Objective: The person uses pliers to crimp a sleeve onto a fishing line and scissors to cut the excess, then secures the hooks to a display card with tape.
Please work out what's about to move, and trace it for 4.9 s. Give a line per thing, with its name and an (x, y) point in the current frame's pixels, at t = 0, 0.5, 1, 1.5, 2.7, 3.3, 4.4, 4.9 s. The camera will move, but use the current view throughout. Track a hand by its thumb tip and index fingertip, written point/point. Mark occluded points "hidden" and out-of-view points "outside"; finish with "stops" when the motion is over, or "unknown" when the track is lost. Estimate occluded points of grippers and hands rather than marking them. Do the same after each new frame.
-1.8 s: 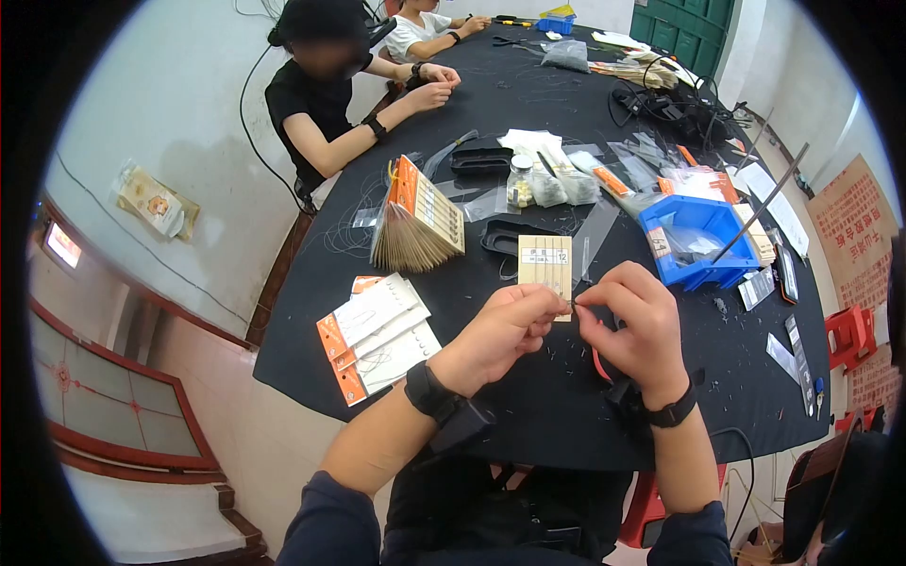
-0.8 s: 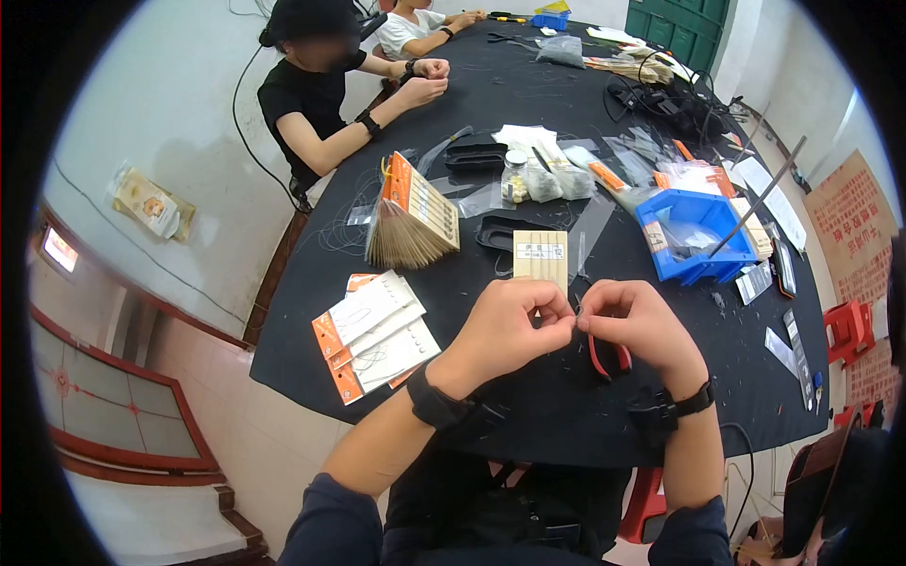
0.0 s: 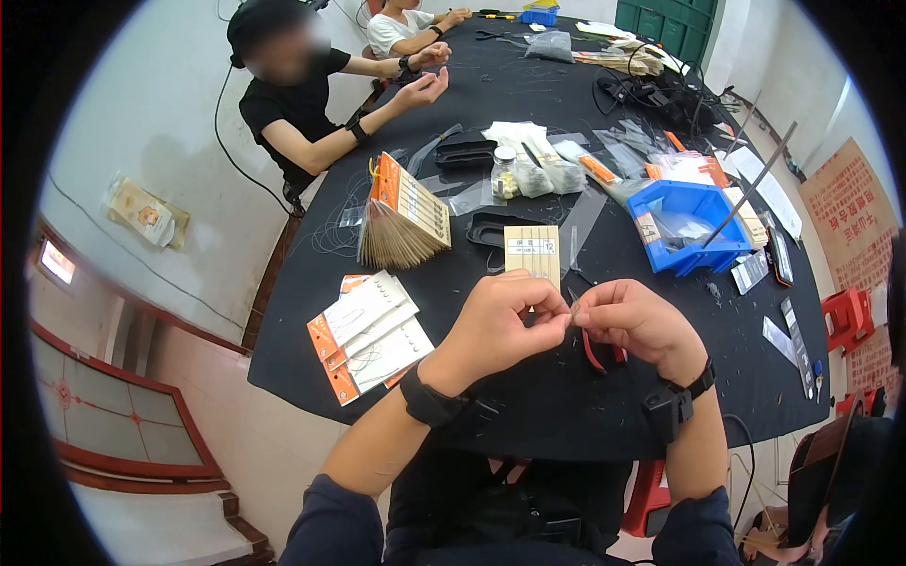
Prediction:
small fishing hook with thin line: (572, 317) (564, 317) (569, 305) (565, 299) (571, 300) (568, 300) (567, 302) (567, 308)
left hand: (561, 323)/(558, 316) (554, 321)/(550, 315) (555, 318)/(554, 311) (554, 306)/(551, 299) (560, 306)/(562, 303) (559, 306)/(559, 305) (555, 309)/(553, 305) (558, 317)/(554, 308)
right hand: (579, 315)/(572, 313) (574, 320)/(576, 313) (582, 291)/(576, 295) (582, 289)/(574, 303) (580, 299)/(575, 296) (586, 303)/(585, 292) (586, 305)/(588, 292) (584, 311)/(591, 300)

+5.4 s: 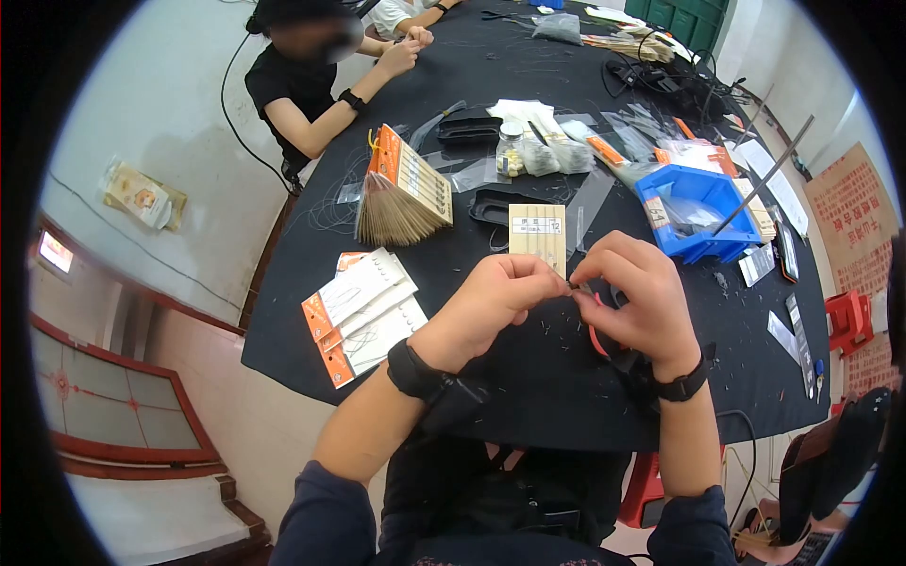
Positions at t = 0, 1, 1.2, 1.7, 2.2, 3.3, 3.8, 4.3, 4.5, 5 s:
right hand: (588, 294)/(594, 280) (588, 291)/(591, 282) (588, 291)/(591, 282) (590, 291)/(591, 282) (590, 292)/(593, 284) (594, 290)/(600, 282) (592, 291)/(601, 284) stops

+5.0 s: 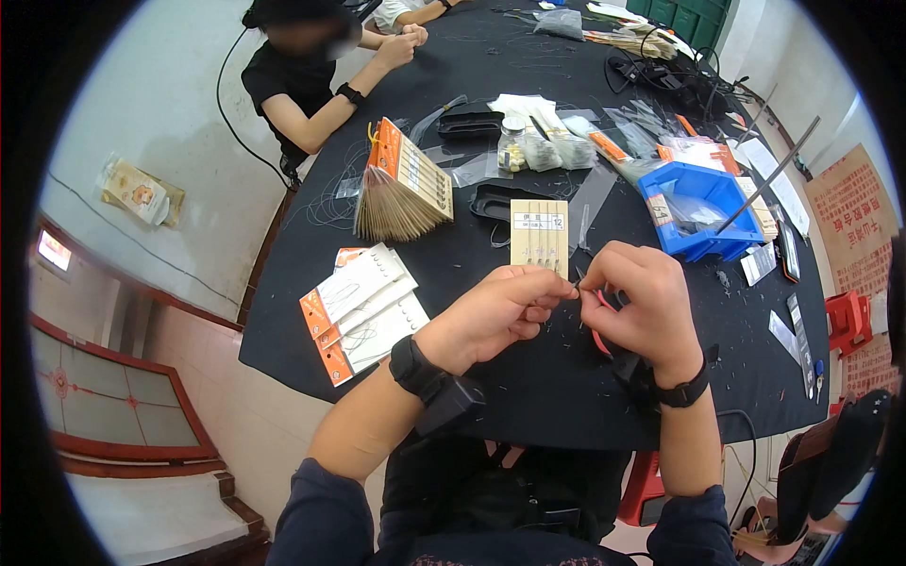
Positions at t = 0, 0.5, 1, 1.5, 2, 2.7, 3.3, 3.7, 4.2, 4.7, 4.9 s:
right hand: (595, 295)/(608, 289) (595, 294)/(603, 287) (600, 276)/(607, 267) (596, 282)/(603, 274) (597, 285)/(603, 282) (595, 290)/(602, 289) (595, 298)/(600, 295) (594, 294)/(591, 281) (592, 295)/(598, 289) stops

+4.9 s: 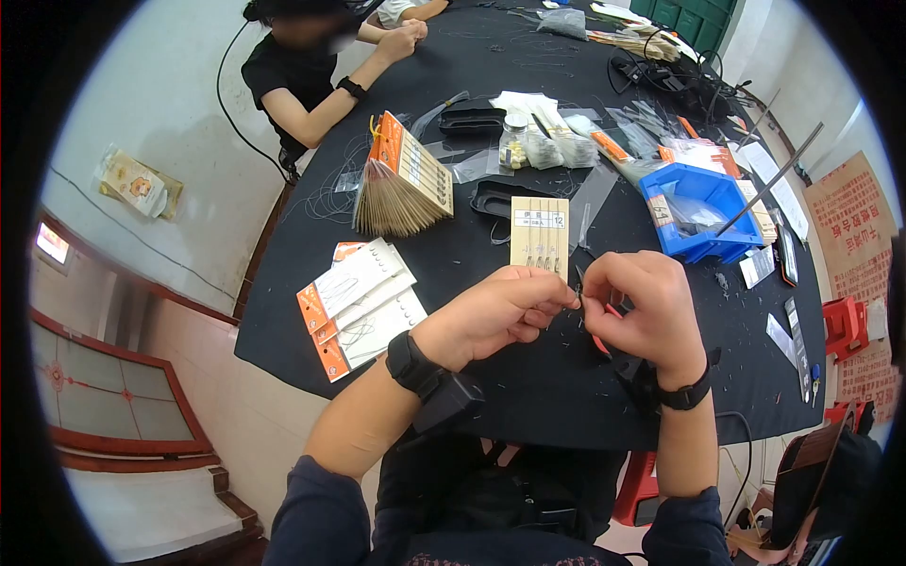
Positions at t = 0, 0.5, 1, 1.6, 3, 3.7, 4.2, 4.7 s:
small fishing hook with thin line: (580, 301) (579, 300) (581, 304) (583, 301) (579, 276) (584, 283) stops
left hand: (567, 291)/(567, 301) (568, 291)/(568, 303) (569, 295)/(569, 308) (571, 297)/(572, 307) (569, 275)/(568, 282) (574, 287)/(571, 290) stops
right hand: (596, 297)/(602, 293) (593, 297)/(600, 290) (596, 300)/(604, 295) (604, 288)/(597, 270) (588, 269)/(598, 265) (593, 266)/(589, 272) (593, 273)/(589, 278) (591, 280)/(588, 281)

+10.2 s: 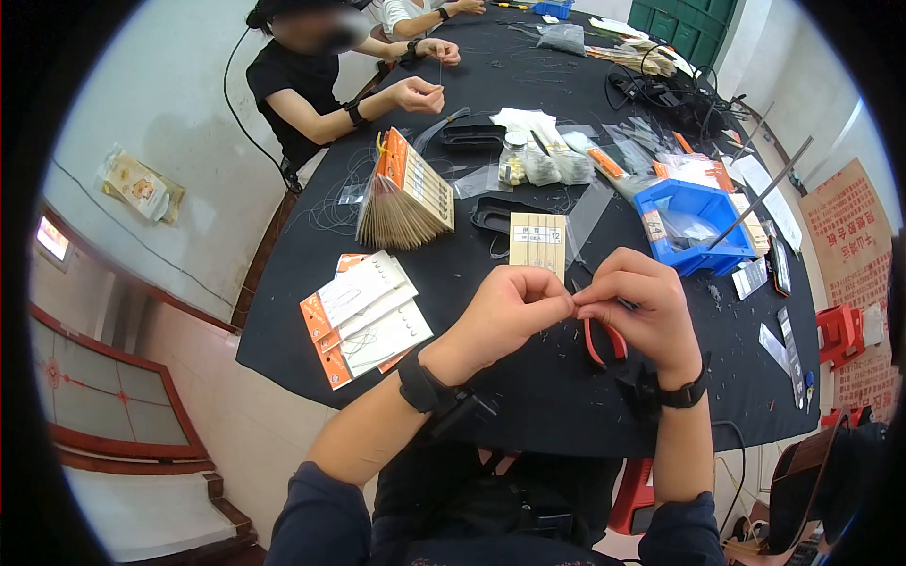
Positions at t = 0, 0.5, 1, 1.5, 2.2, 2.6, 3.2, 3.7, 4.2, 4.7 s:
small fishing hook with thin line: (575, 306) (574, 309) (581, 302) (585, 301) (580, 304) (578, 299) (571, 295) (565, 260) (550, 260) (555, 266)
red-handled pliers: (599, 330) (599, 330) (599, 330) (599, 330) (599, 330) (599, 330) (599, 330) (600, 296) (610, 262) (577, 284)
right hand: (583, 315)/(589, 298) (583, 301)/(594, 291) (591, 287)/(583, 280) (593, 288)/(595, 288) (584, 290)/(585, 287) (583, 294)/(589, 284) (628, 301)/(641, 296) (614, 318)/(616, 333) (616, 305)/(619, 303) (595, 326)/(599, 326)

